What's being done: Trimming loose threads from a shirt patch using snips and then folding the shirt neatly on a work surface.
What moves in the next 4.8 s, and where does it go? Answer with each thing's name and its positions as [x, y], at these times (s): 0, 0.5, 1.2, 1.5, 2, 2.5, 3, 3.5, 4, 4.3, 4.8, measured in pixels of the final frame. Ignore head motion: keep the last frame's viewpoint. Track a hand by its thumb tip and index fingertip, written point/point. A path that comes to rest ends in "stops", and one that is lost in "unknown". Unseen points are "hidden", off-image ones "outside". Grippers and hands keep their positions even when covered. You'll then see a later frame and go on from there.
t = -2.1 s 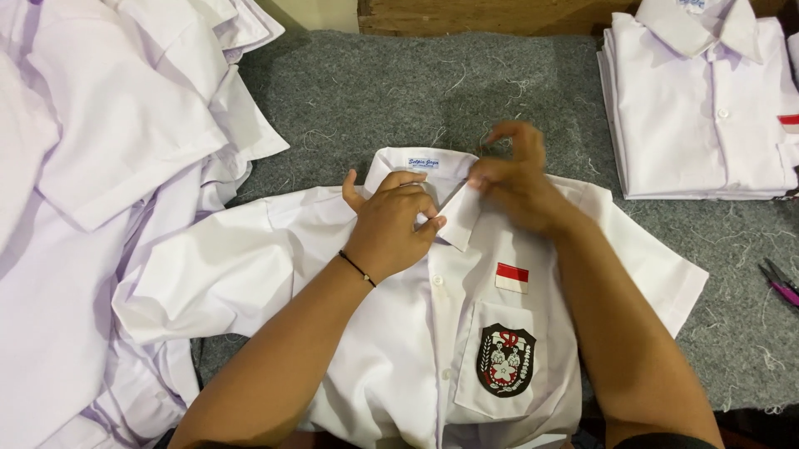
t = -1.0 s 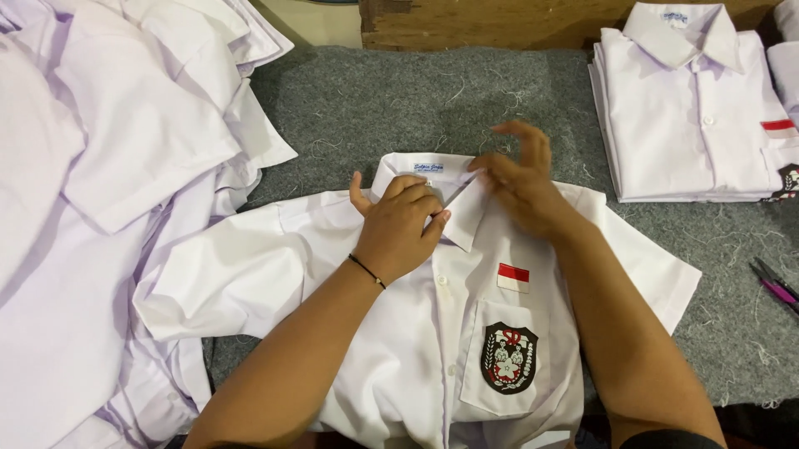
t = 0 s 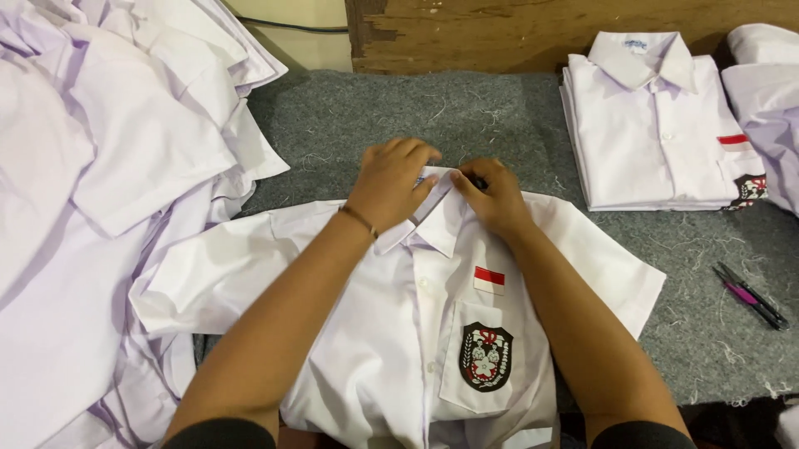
left hand: [435, 180]/[438, 159] [449, 180]/[443, 174] [419, 177]/[426, 171] [389, 176]/[398, 163] [402, 200]/[397, 201] [395, 190]/[377, 189] [380, 171]/[370, 172] [371, 169]/[367, 147] [427, 242]/[426, 196] [432, 263]/[429, 216] [431, 260]/[425, 216]
right hand: [451, 171]/[452, 174] [457, 179]/[456, 181] [456, 177]/[453, 184] [454, 176]/[453, 184] [410, 210]/[419, 210] [405, 216]/[417, 221] [406, 216]/[420, 222] [408, 215]/[413, 208] [427, 203]/[425, 158] [429, 193]/[420, 155] [446, 187]/[435, 155]

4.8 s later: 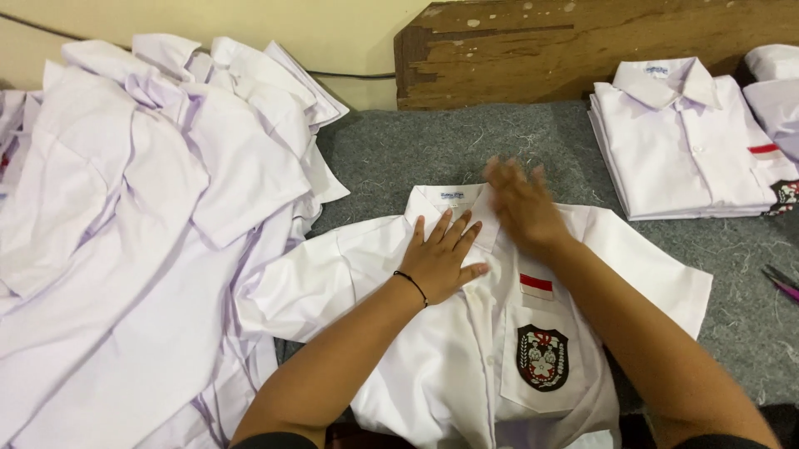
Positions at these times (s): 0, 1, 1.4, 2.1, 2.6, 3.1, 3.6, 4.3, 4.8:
white short-sleeved shirt with crest patch: [477, 318] [476, 314] [473, 316] [470, 315] [474, 313] [473, 318] [469, 330] [421, 364] [429, 357]
left hand: [488, 264]/[477, 227] [475, 265]/[474, 233] [478, 264]/[476, 234] [451, 228]/[434, 188] [460, 233]/[451, 196] [416, 211]/[401, 190] [353, 235]/[342, 244] [320, 285]/[286, 264] [345, 264]/[319, 240]
right hand: [495, 201]/[484, 173] [478, 207]/[475, 178] [468, 223]/[461, 197] [456, 251]/[442, 225] [461, 254]/[449, 230] [550, 205]/[551, 186] [599, 214]/[601, 214] [589, 242]/[616, 257] [645, 221]/[643, 224]

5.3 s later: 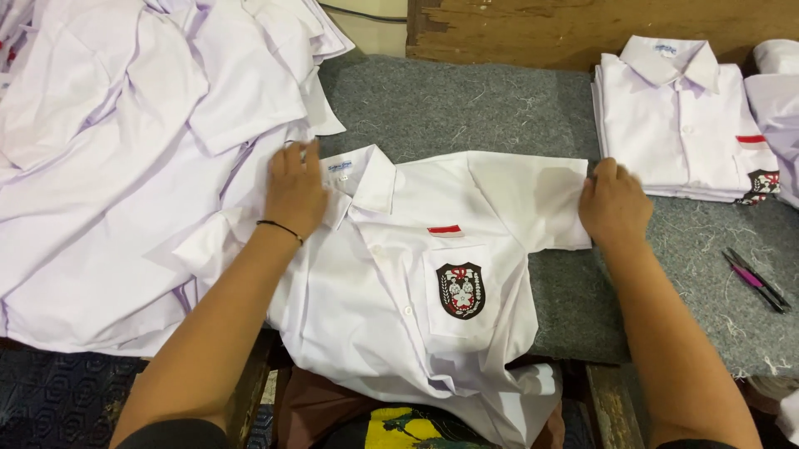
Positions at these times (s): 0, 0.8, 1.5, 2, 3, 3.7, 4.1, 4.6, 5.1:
left hand: [326, 187]/[314, 146] [455, 208]/[443, 173] stops
right hand: [588, 183]/[601, 181] [554, 172]/[563, 150] [512, 186]/[517, 155] [490, 187]/[492, 157] [481, 190]/[476, 160] [510, 198]/[504, 165] [526, 180]/[531, 149] [555, 204]/[573, 178] [458, 192]/[443, 175]

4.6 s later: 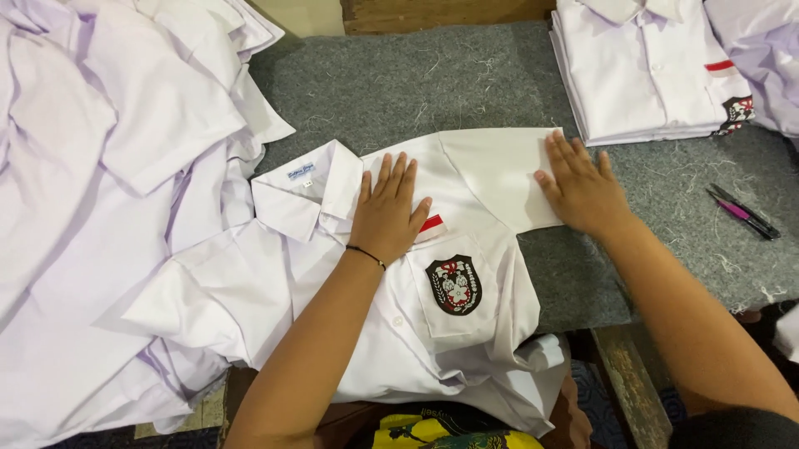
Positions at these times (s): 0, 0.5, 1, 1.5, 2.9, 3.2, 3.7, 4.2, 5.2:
white short-sleeved shirt with crest patch: [387, 279] [387, 279] [387, 279] [387, 279] [387, 279] [384, 283] [384, 288] [397, 270] [424, 304]
left hand: [428, 200]/[415, 163] [456, 298]/[455, 252] [452, 303]/[449, 267] [449, 303]/[448, 264] [458, 307]/[458, 264] [457, 256]/[458, 220] [466, 157]/[442, 135] [401, 62]/[400, 48] [202, 214]/[203, 200]
right hand: [535, 174]/[548, 141] [432, 182]/[412, 164] [403, 228]/[382, 223] [413, 143]/[405, 112] [441, 168]/[428, 139] [516, 239]/[541, 251] [529, 309]/[532, 308] [545, 313]/[553, 276] [718, 169]/[726, 162]

